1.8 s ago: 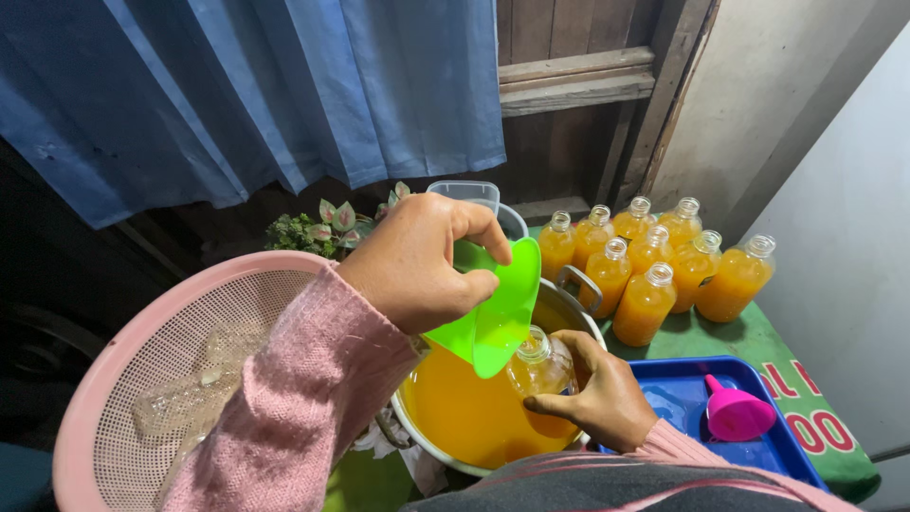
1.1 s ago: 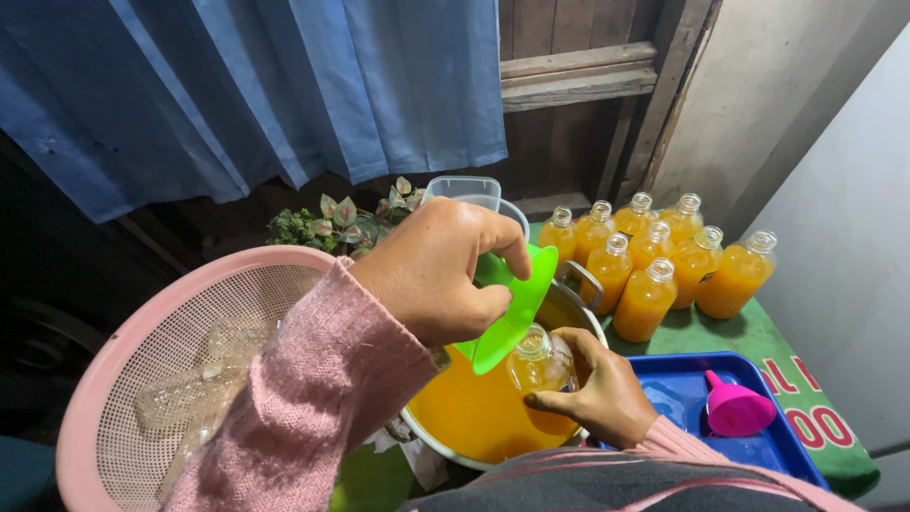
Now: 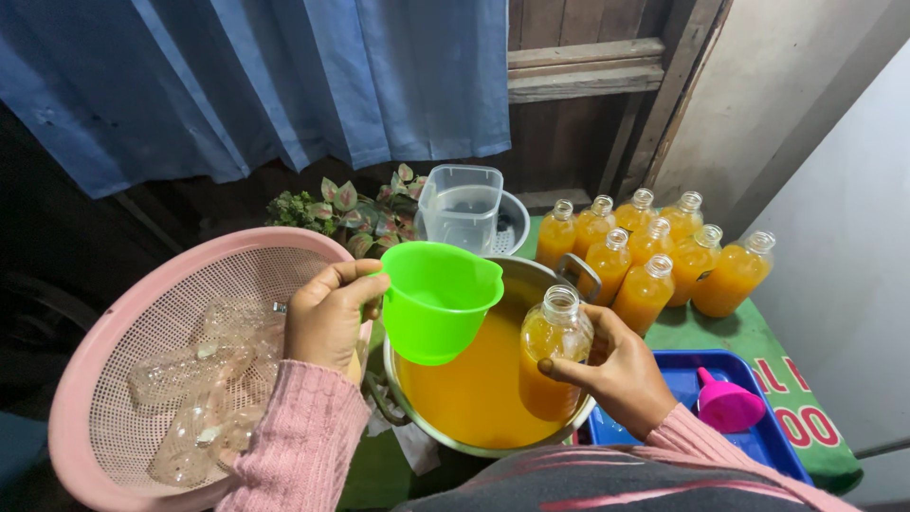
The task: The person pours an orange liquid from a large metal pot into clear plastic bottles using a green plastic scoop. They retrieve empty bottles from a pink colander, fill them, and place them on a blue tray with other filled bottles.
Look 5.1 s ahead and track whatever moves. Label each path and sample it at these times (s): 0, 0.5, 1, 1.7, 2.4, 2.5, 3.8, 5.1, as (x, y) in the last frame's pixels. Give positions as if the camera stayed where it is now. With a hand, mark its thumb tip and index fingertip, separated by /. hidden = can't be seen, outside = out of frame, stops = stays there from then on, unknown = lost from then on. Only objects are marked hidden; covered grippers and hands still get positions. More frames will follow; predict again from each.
green plastic scoop: (437, 300) (438, 315) (457, 314) (528, 290) (603, 265) (600, 267) (582, 273) (540, 319)
clear plastic bottle: (555, 353) (536, 349) (547, 350) (677, 293) (723, 277) (715, 285) (692, 300) (692, 300)
left hand: (384, 280)/(378, 267) (390, 292)/(385, 281) (410, 288)/(407, 276) (490, 265)/(484, 254) (579, 248)/(567, 237) (574, 249)/(563, 239) (558, 260)/(547, 249) (599, 341)/(599, 332)
right hand: (548, 362)/(562, 308) (526, 361)/(549, 303) (538, 361)/(579, 312) (672, 294)/(714, 261) (719, 277)/(756, 252) (708, 287)/(746, 260) (699, 242)/(736, 183) (604, 330)/(600, 324)

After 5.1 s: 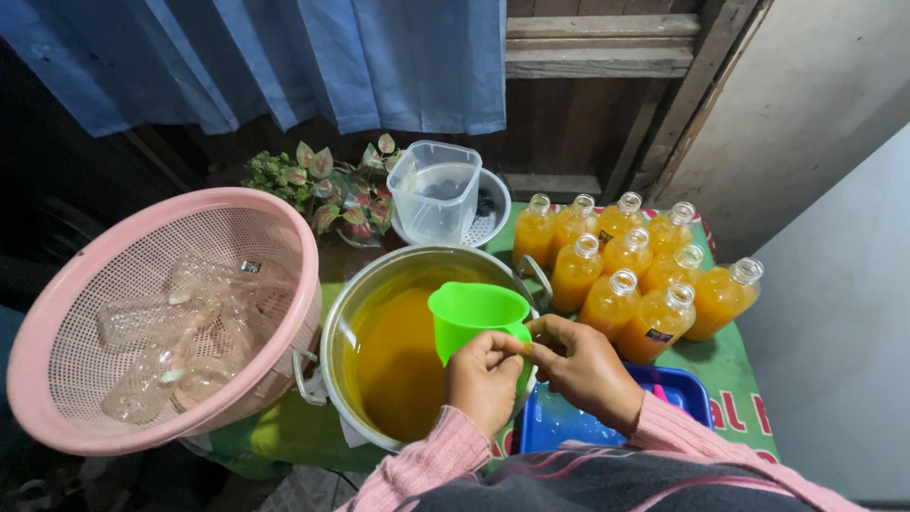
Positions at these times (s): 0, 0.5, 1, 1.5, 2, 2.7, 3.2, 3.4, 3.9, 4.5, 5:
green plastic scoop: (478, 321) (481, 341) (483, 351) (473, 350) stops
clear plastic bottle: (239, 330) (239, 330) (239, 330) (239, 330) (239, 330) (239, 330) (239, 330) (239, 330) (239, 330) (239, 330) (212, 329)
left hand: (521, 358)/(523, 348) (534, 391)/(533, 381) (525, 401)/(522, 394) (465, 356)/(430, 302) (320, 373)/(262, 321) (110, 398)/(59, 346) (95, 369)/(36, 325) (96, 363)/(33, 322) (116, 370)/(114, 339) (181, 383)/(190, 364) (201, 356)/(192, 347)
right hand: (525, 349)/(526, 341) (542, 370)/(545, 358) (546, 380)/(547, 370) (505, 349)/(520, 280) (362, 365)/(371, 289) (143, 399)/(156, 321) (117, 367)/(128, 295) (125, 357)/(133, 286) (129, 351)/(155, 289) (172, 395)/(214, 339) (173, 391)/(212, 332)

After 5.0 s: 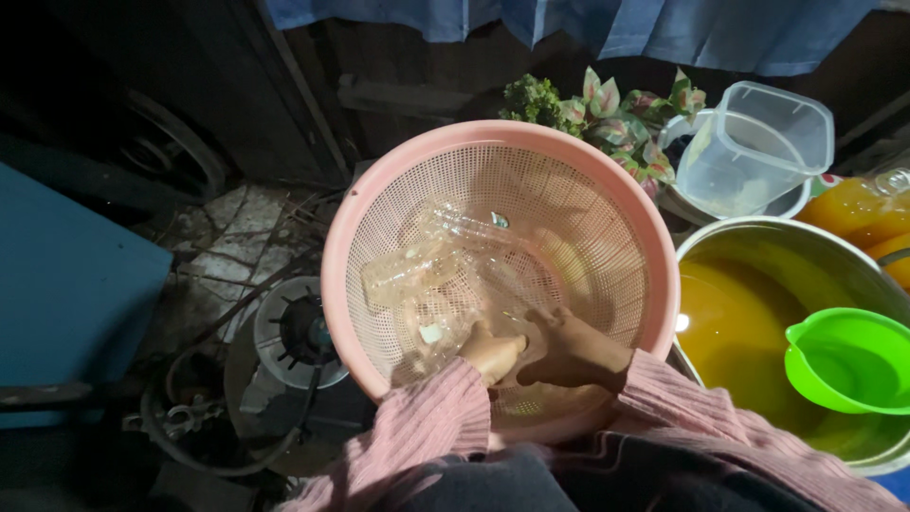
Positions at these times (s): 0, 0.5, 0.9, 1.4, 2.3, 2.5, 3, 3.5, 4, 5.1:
green plastic scoop: (850, 361) (850, 361) (850, 361) (850, 361) (850, 361) (850, 361) (850, 361) (879, 381) (894, 375) (765, 325)
clear plastic bottle: (515, 306) (528, 303) (622, 290) (816, 306) outside outside outside outside outside outside
left hand: (526, 340)/(478, 322) (548, 294)/(525, 281) (666, 330)/(606, 236) outside/(866, 235) outside outside outside outside outside (795, 351)/(782, 330)
right hand: (525, 382)/(530, 312) (558, 391)/(563, 287) (623, 369)/(632, 292) (826, 396)/(808, 300) outside outside outside outside outside outside

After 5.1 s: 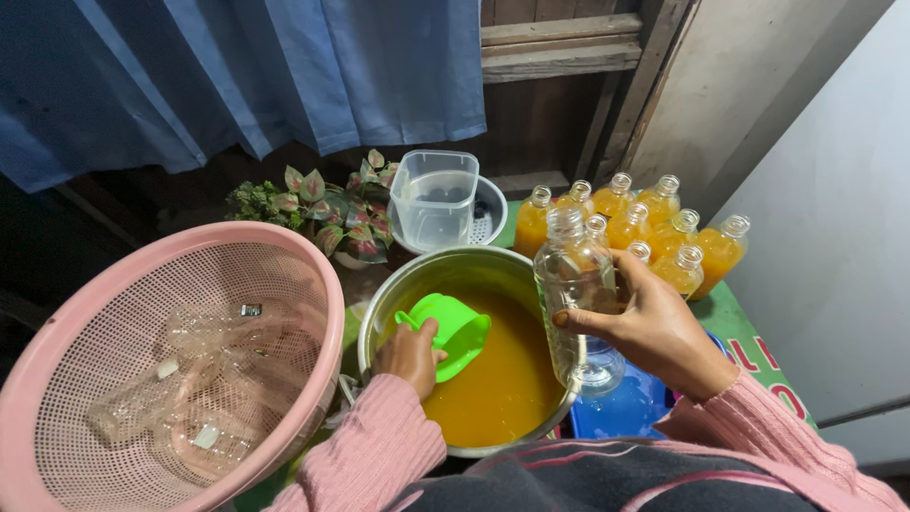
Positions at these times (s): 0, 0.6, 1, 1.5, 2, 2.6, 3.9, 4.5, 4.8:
green plastic scoop: (446, 334) (437, 343) (453, 349) (477, 336) (419, 284) (411, 282) (419, 289) stops
clear plastic bottle: (579, 302) (570, 316) (565, 314) (573, 311) (540, 322) (521, 346) (514, 354) stops
left hand: (442, 351)/(431, 337) (447, 369)/(432, 360) (456, 373)/(443, 364) (452, 345)/(437, 350) (380, 264)/(366, 284) (377, 245)/(360, 265) (402, 242)/(377, 254) (407, 239)/(385, 246) (413, 238)/(389, 241)
right hand: (556, 314)/(583, 259) (556, 333)/(576, 275) (551, 331)/(576, 273) (562, 332)/(582, 269) (534, 349)/(545, 278) (517, 375)/(523, 298) stops

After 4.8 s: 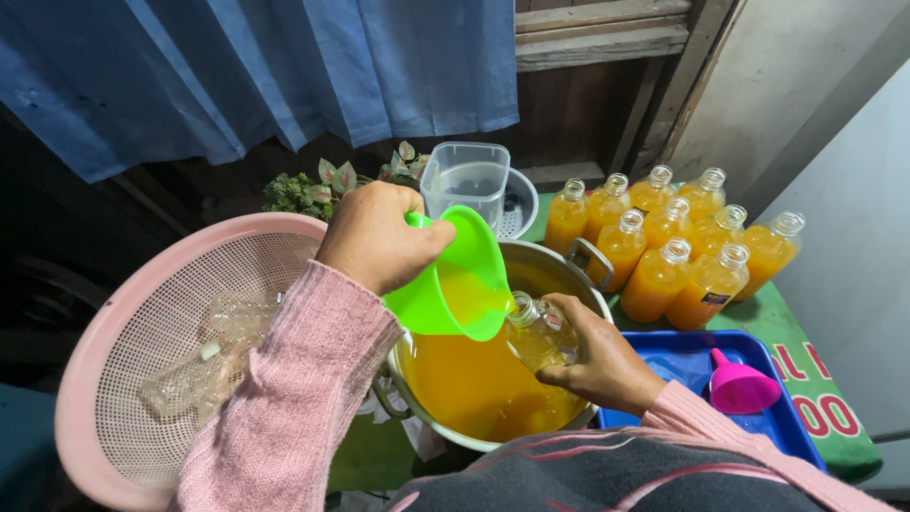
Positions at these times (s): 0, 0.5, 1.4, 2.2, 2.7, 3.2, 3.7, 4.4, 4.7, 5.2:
green plastic scoop: (452, 277) (453, 272) (465, 259) (459, 260) (457, 269) (460, 274) (460, 277) (459, 279) stops
clear plastic bottle: (542, 347) (541, 342) (546, 328) (542, 332) (539, 341) (539, 346) (537, 347) (531, 350) stops
left hand: (443, 229)/(419, 232) (439, 222)/(416, 227) (447, 211)/(421, 217) (449, 210)/(431, 208) (450, 217)/(422, 222) (453, 226)/(425, 230) (456, 227)/(423, 230) (458, 231)/(429, 235) (458, 231)/(428, 235) (466, 236)/(440, 236)

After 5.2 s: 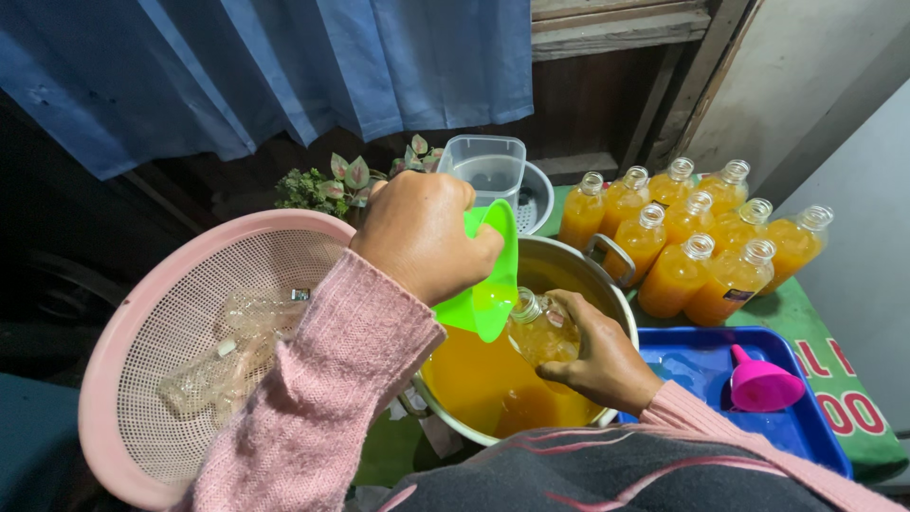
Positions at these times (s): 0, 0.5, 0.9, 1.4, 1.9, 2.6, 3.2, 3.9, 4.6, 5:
green plastic scoop: (482, 277) (487, 280) (498, 280) (519, 257) (455, 283) (471, 328) (499, 352) (455, 305) (446, 295) (447, 295)
clear plastic bottle: (542, 344) (541, 345) (542, 345) (542, 343) (574, 312) (581, 320) (583, 322) (566, 338) (547, 350) (547, 352)
left hand: (483, 231)/(456, 231) (491, 236)/(468, 235) (498, 242)/(480, 240) (511, 250)/(502, 250) (461, 248)/(425, 261) (494, 372)/(479, 367) (495, 351)/(475, 351) (428, 268)/(407, 293) (426, 241)/(404, 268) (429, 241)/(403, 269)
right hand: (544, 368)/(550, 295) (543, 370)/(549, 296) (542, 370)/(549, 296) (540, 368)/(548, 296) (558, 335)/(591, 276) (565, 345)/(601, 283) (569, 347)/(602, 284) (559, 366)/(575, 296) (548, 380)/(552, 303) (547, 382)/(547, 302)

